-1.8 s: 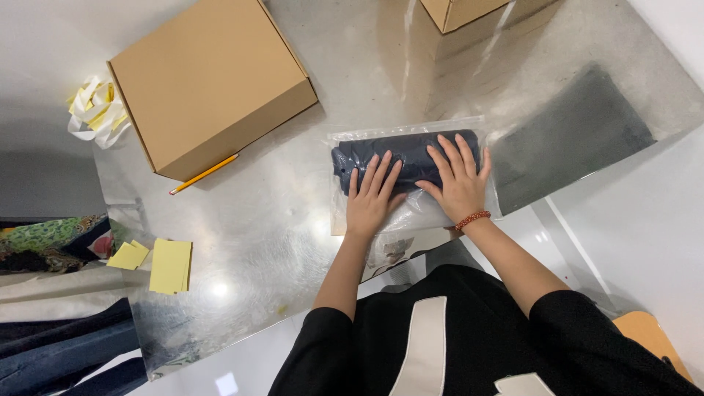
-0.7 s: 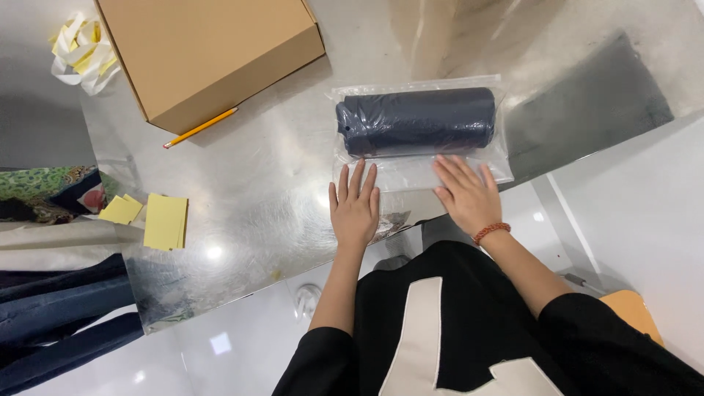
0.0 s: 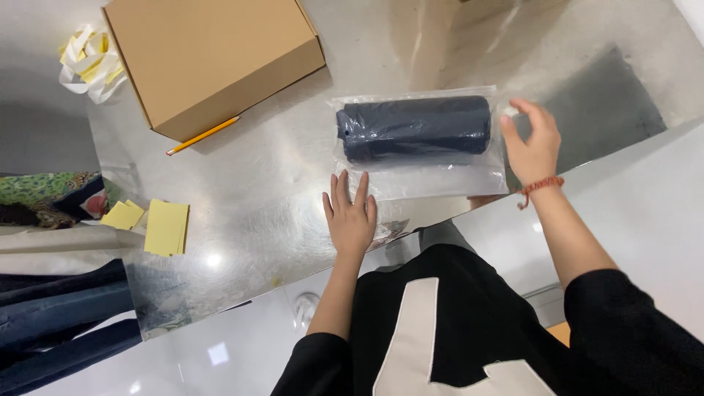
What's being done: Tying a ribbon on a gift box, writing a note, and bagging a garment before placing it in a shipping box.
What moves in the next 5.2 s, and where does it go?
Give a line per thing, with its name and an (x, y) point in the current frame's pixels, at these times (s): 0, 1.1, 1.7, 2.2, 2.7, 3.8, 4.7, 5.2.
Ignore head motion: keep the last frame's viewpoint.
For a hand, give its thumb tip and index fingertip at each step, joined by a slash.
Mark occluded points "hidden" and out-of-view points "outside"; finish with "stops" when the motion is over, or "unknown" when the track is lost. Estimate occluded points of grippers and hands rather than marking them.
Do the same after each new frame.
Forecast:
dark garment in clear plastic bag: (418, 139) (418, 136) (475, 95) (512, 73) (517, 62) stops
flat brown cardboard box with hinged lid: (215, 55) (215, 55) (215, 55) (215, 55) (215, 55) (265, 36) (345, 84) (340, 96)
left hand: (371, 198)/(365, 174) (366, 195)/(362, 168) (378, 157)/(365, 135) (292, 175)/(275, 161) (266, 191)/(245, 182) (266, 191)/(245, 182) (297, 179)/(290, 188) (294, 175)/(304, 179)
right hand: (502, 117)/(510, 101) (408, 123)/(422, 92) (488, 103)/(519, 55) (457, 85)/(475, 39) (327, 31)/(340, 33) (387, 57)/(394, 68) (458, 96)/(459, 92) (450, 94)/(446, 92)

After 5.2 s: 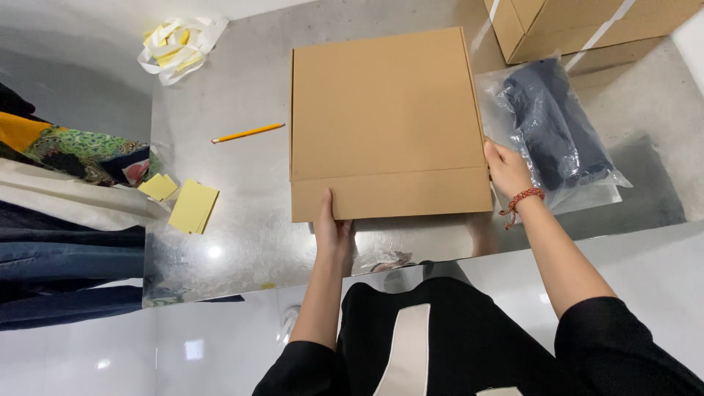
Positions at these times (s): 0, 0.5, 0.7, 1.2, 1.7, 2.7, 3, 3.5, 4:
dark garment in clear plastic bag: (550, 132) (550, 132) (550, 132) (550, 132) (550, 132) (541, 135) (566, 94) (392, 100) (386, 134)
flat brown cardboard box with hinged lid: (385, 123) (387, 105) (382, 76) (378, 57) (379, 78) (375, 85) (377, 88) (373, 88) (370, 83)
left hand: (327, 184)/(332, 191) (377, 150)/(339, 131) (405, 181)/(387, 163) (400, 162)/(390, 164) (394, 163)/(383, 166) (392, 168)/(383, 170) (395, 168)/(384, 170) (393, 181)/(382, 184) (399, 179)/(384, 182)
right hand: (485, 143)/(481, 141) (488, 96)/(493, 78) outside outside (589, 108)/(595, 117) (548, 139)/(589, 123) (606, 111)/(609, 80) (407, 99)/(394, 60) (386, 43)/(391, 16)

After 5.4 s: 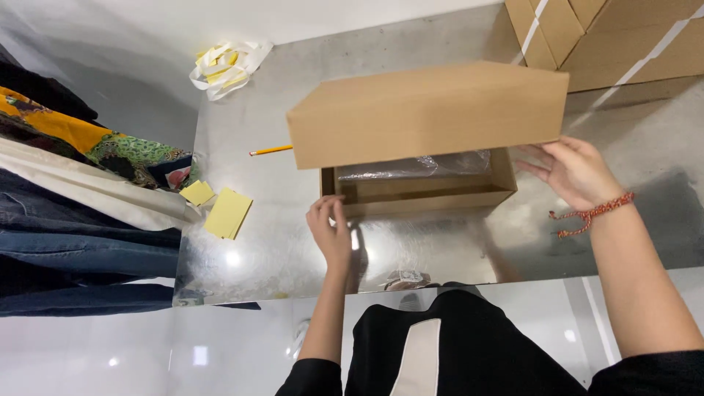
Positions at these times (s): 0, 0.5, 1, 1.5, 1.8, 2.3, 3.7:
flat brown cardboard box with hinged lid: (418, 137) (417, 141) (415, 143) (410, 147) (412, 151) (440, 130) (424, 68)
left hand: (337, 204)/(344, 199) (310, 178)/(304, 173) (327, 178)/(319, 171) (326, 190)/(321, 188) (325, 194)/(322, 193) (271, 171)/(309, 160) (302, 103)/(302, 108)
right hand: (540, 147)/(528, 135) (533, 224)/(527, 224) (511, 174)/(522, 163) (497, 185)/(512, 179) (491, 184)/(501, 186) (652, 112)/(577, 121) (546, 53)/(573, 40)

